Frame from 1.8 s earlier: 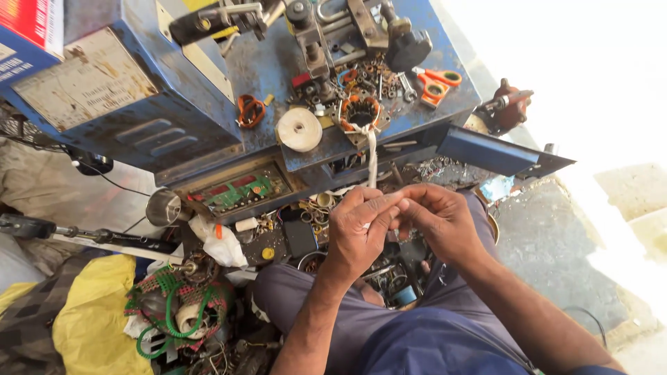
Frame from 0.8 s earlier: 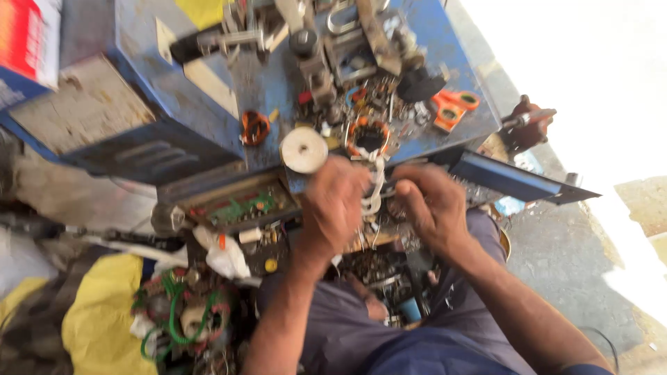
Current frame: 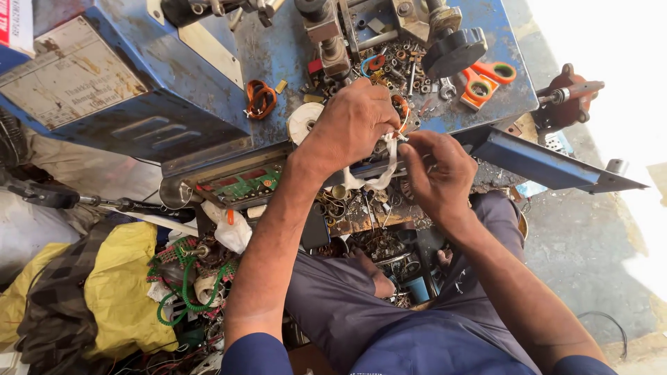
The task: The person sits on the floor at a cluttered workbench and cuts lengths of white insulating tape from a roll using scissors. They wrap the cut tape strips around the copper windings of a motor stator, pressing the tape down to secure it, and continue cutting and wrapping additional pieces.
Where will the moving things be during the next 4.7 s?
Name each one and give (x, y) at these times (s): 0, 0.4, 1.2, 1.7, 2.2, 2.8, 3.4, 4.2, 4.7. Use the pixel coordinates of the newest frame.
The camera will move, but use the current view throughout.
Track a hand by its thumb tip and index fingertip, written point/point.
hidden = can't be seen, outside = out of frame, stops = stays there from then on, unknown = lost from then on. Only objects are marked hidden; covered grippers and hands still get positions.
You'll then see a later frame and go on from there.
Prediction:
white insulating tape strip: (382, 178) (385, 140) (352, 121) (356, 110) (372, 136) (381, 139) (384, 134) (373, 111) (458, 205)
left hand: (393, 127)/(392, 125) (336, 127)/(343, 108) (328, 124)/(293, 89) (392, 174)/(374, 162) (339, 143)/(343, 128) (386, 136)/(357, 97) (375, 109)/(348, 77) (394, 141)/(389, 130) (399, 134)/(392, 128)
right hand: (405, 146)/(412, 138) (483, 172)/(486, 166) (389, 151)/(387, 138) (393, 153)/(396, 153) (384, 153)/(395, 139) (395, 124)/(394, 93) (391, 137)/(390, 123) (412, 161)/(419, 156) (579, 286)/(590, 276)

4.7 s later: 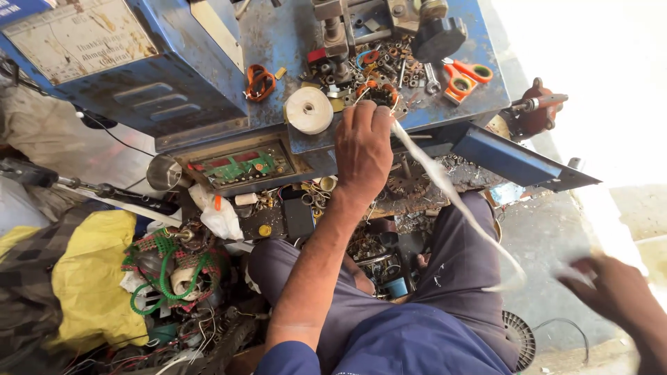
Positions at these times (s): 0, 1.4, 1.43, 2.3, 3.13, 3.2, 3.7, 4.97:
white insulating tape strip: (443, 183) (496, 227) (495, 226) (418, 192) (379, 221) (370, 233) (222, 271) (332, 192)
left hand: (392, 119)/(386, 113) (381, 126)/(382, 118) (382, 127)/(382, 120) (399, 162)/(391, 151) (393, 263)/(389, 243) (364, 321)/(363, 296) (62, 374)/(55, 359) (280, 242)/(287, 242)
right hand: (551, 272)/(560, 265) (383, 141)/(397, 142) (383, 140)/(397, 143) (407, 156)/(391, 137) (399, 155)/(385, 143) (400, 154)/(390, 142) (385, 156)/(385, 150) (368, 234)/(382, 189)

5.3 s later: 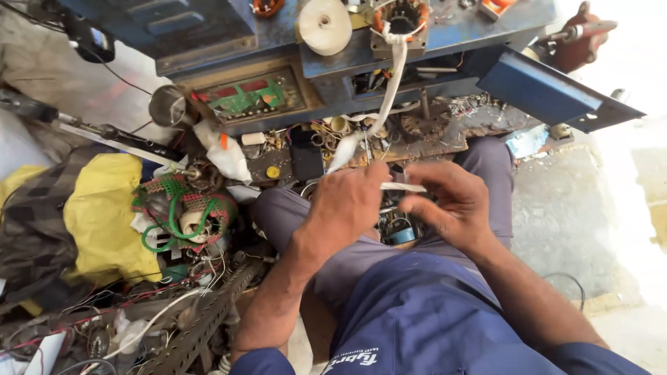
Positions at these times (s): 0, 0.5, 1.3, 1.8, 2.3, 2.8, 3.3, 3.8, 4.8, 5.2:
white insulating tape strip: (365, 134) (397, 115) (395, 50) (405, 54) (396, 65) (399, 72) (388, 63) (404, 57) (416, 63) (407, 61)
left hand: (382, 184)/(379, 180) (422, 176)/(423, 157) outside (409, 7)/(417, 10) (416, 11)/(421, 10) (411, 14)/(409, 18) (413, 12)/outside (402, 60)/(396, 54) (432, 11)/outside (432, 15)/outside
right hand: (406, 208)/(413, 166) (428, 163)/(435, 168) (385, 80)/(382, 82) (421, 47)/(428, 39) (412, 43)/(422, 36) (419, 48)/(430, 38) (402, 80)/(410, 77) (442, 92)/(449, 87) (429, 44)/(443, 37) (428, 39)/(437, 36)

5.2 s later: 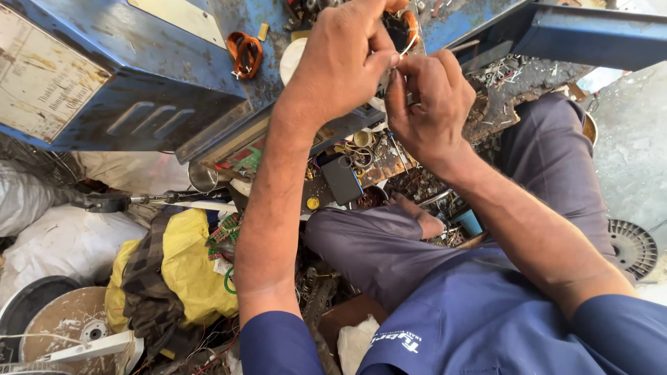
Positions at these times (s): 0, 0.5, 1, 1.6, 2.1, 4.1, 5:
white insulating tape strip: (378, 102) (397, 102) (369, 123) (367, 9) (395, 48) (537, 134) (456, 72)
left hand: (390, 49)/outside (414, 116)/(388, 110) (384, 145)/(381, 141) (277, 74)/(263, 58) (382, 70)/(367, 41) (402, 68)/(392, 58) (405, 46)/(393, 37)
right hand: (396, 70)/(402, 67) (476, 122)/(485, 122) (524, 121)/(531, 106) (389, 83)/(397, 61) (408, 58)/(426, 47) (659, 202)/(666, 208) (515, 27)/(491, 65)

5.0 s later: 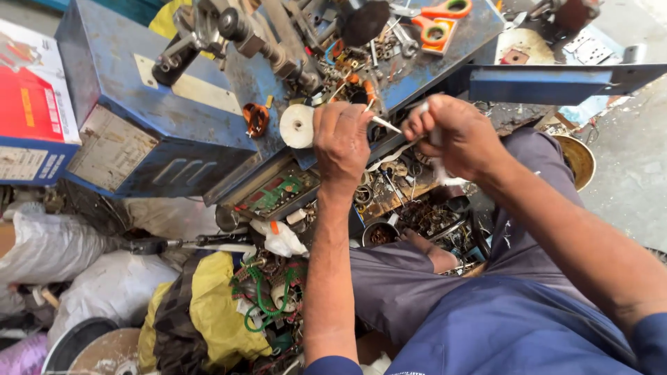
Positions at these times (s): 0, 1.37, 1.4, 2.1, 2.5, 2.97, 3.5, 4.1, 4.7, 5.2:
white insulating tape strip: (396, 129) (342, 186) (342, 186) (368, 173) (368, 185) (372, 177) (378, 174) (381, 173) (382, 169) (386, 162)
orange-handled scissors: (435, 20) (435, 20) (435, 20) (409, 50) (403, 50) (440, 124) (423, 144) (417, 131) (468, 146) (418, 123)
left hand: (372, 110)/(362, 104) (336, 264)/(317, 238) (337, 237)/(320, 220) (363, 125)/(345, 113) (362, 121)/(351, 120) (360, 120)/(355, 124) (361, 119)/(356, 115) (361, 118)/(355, 114) (362, 117)/(358, 112) (366, 115)/(361, 111)
right hand: (445, 94)/(435, 121) (464, 82)/(473, 70) (452, 74)/(461, 54) (406, 56)/(405, 36) (403, 60)/(408, 41) (461, 111)/(454, 108) (442, 132)/(439, 127) (434, 121)/(430, 116) (474, 153)/(469, 154) (429, 116)/(419, 119)

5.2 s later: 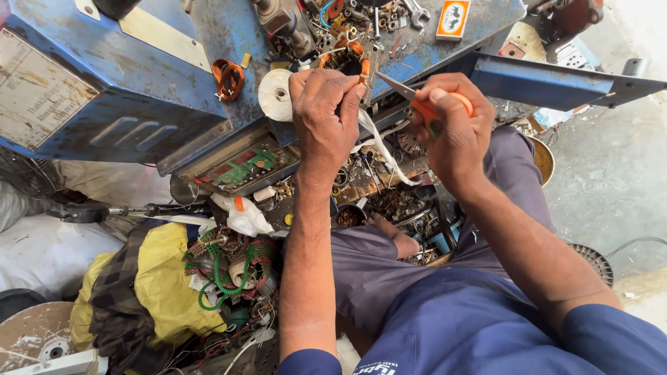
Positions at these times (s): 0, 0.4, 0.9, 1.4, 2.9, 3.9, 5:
white insulating tape strip: (381, 144) (380, 144) (378, 153) (370, 133) (343, 114) (359, 129) (350, 139)
orange-handled scissors: (425, 102) (417, 110) (439, 55) outside stops
left hand: (364, 87)/(359, 80) (363, 88)/(359, 82) (363, 80)/(357, 80) (365, 84)/(359, 82) (358, 138)/(359, 129) (349, 72)/(347, 68) (343, 72)/(340, 67)
right hand: (437, 96)/(425, 98) (429, 104)/(418, 107) outside (369, 150)/(382, 120) (386, 127)/(400, 133) (386, 78)/(388, 72) (371, 85)/(371, 71)

